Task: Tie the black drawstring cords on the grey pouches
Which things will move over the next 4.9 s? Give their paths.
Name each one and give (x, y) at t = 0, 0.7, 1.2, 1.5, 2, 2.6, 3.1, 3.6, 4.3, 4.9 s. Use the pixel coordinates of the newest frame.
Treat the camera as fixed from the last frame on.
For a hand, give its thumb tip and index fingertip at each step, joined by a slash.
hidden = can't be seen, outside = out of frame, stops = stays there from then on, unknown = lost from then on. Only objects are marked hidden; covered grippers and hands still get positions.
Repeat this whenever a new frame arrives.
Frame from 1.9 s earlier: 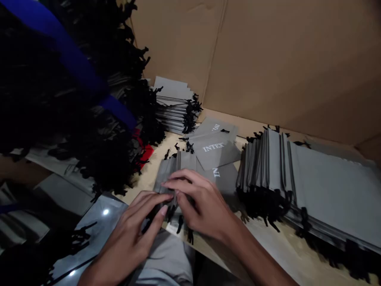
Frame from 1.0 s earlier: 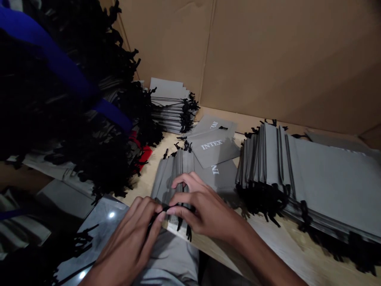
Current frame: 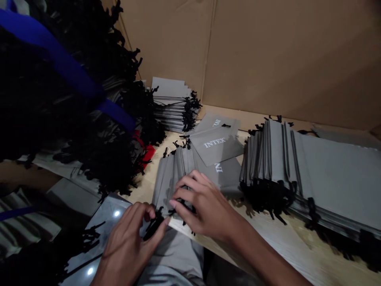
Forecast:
bunch of grey pouches with black drawstrings: (181, 175) (182, 173) (181, 173) (182, 172) (182, 171) (183, 172) (183, 172) (200, 156) (190, 169) (187, 171)
left hand: (165, 219)/(154, 220) (151, 219)/(152, 216) (149, 216)/(155, 209) (150, 214)/(155, 206) (152, 210)/(154, 203) (151, 207)/(152, 206) (152, 208)/(152, 210) (137, 228)/(122, 242) (161, 206)/(160, 187) (161, 207)/(158, 207)
right hand: (172, 202)/(174, 204) (155, 208)/(158, 207) (154, 207)/(158, 207) (156, 202)/(163, 205) (157, 198)/(162, 201) (160, 202)/(159, 205) (158, 205)/(156, 207) (185, 171)/(188, 178) (169, 193)/(172, 200) (164, 202)/(167, 208)

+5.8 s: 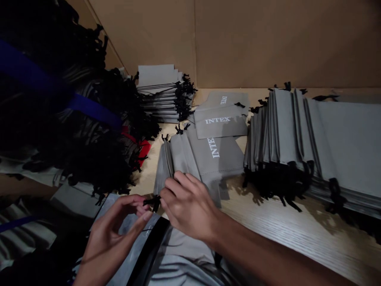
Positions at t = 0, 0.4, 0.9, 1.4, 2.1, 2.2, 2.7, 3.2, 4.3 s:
left hand: (149, 209)/(143, 201) (148, 206)/(145, 206) (144, 212)/(144, 215) (143, 212)/(145, 215) (140, 215)/(144, 218) (139, 215)/(144, 219) (147, 212)/(149, 212) (159, 211)/(157, 203) (155, 196)/(150, 217)
right hand: (162, 197)/(166, 201) (163, 197)/(164, 200) (152, 208)/(152, 206) (153, 211)/(150, 206) (156, 208)/(154, 213) (160, 207)/(154, 215) (164, 206)/(160, 206) (170, 202)/(162, 202) (169, 203)/(170, 206)

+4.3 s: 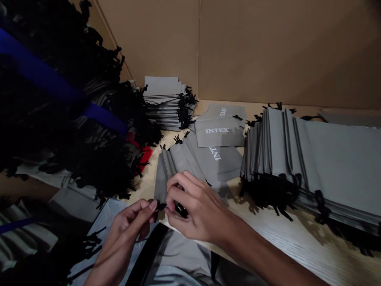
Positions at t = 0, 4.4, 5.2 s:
bunch of grey pouches with black drawstrings: (184, 169) (190, 177) (190, 178)
left hand: (156, 201)/(150, 222) (173, 228)/(177, 215) (169, 238)/(173, 231)
right hand: (170, 209)/(172, 211) (174, 251)/(174, 251) (182, 244)/(179, 248)

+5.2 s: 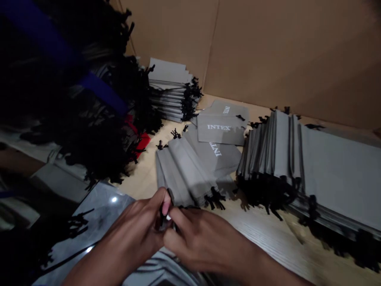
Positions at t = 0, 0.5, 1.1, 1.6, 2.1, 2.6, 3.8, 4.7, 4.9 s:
bunch of grey pouches with black drawstrings: (186, 171) (189, 176) (189, 174) (189, 173) (190, 171) (188, 170) (178, 160) (182, 162) (183, 162)
left hand: (159, 227)/(165, 220) (167, 226)/(158, 226) (170, 224)/(158, 223) (173, 221)/(162, 219) (175, 212)/(152, 209) (171, 209)/(159, 214) (142, 199)/(146, 195) (146, 199)/(140, 184) (147, 202)/(144, 190)
right hand: (172, 233)/(168, 237) (180, 231)/(175, 236) (184, 231)/(180, 238) (186, 223)/(179, 233) (183, 223)/(181, 231) (184, 218)/(183, 226) (147, 196)/(143, 187) (148, 191)/(146, 188) (150, 191)/(149, 189)

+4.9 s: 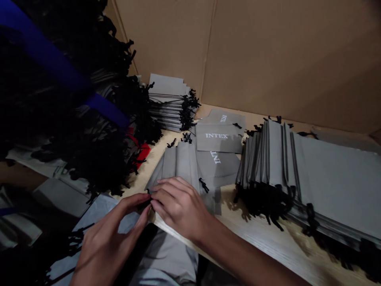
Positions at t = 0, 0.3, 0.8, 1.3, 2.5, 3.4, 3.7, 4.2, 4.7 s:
left hand: (149, 214)/(145, 202) (145, 209)/(141, 201) (144, 208)/(136, 203) (141, 208)/(141, 208) (136, 210)/(136, 212) (149, 211)/(148, 200) (148, 210)/(147, 206) (145, 212)/(143, 215) (144, 209)/(139, 214)
right hand: (151, 202)/(150, 200) (152, 202)/(146, 201) (156, 203)/(152, 207) (153, 203)/(151, 205) (156, 201)/(155, 206) (155, 201)/(155, 204) (155, 202)/(154, 206) (153, 202)/(153, 211) (153, 203)/(153, 206)

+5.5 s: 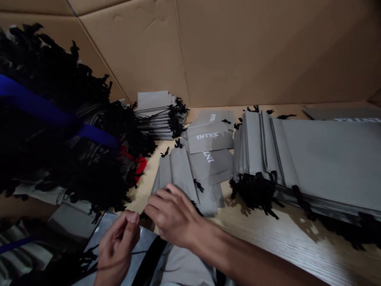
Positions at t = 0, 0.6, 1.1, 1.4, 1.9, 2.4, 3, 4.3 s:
left hand: (135, 213)/(133, 233) (134, 222)/(134, 237) (135, 218)/(134, 236) (134, 221)/(130, 242) (136, 221)/(133, 241) (146, 226)/(141, 213) (148, 215)/(149, 213) (153, 217)/(155, 216)
right hand: (153, 213)/(150, 218) (138, 222)/(144, 219) (138, 223)/(145, 225) (140, 224)/(147, 227) (148, 223)/(148, 218) (155, 216)/(151, 217) (157, 216)/(149, 217) (162, 220)/(154, 219)

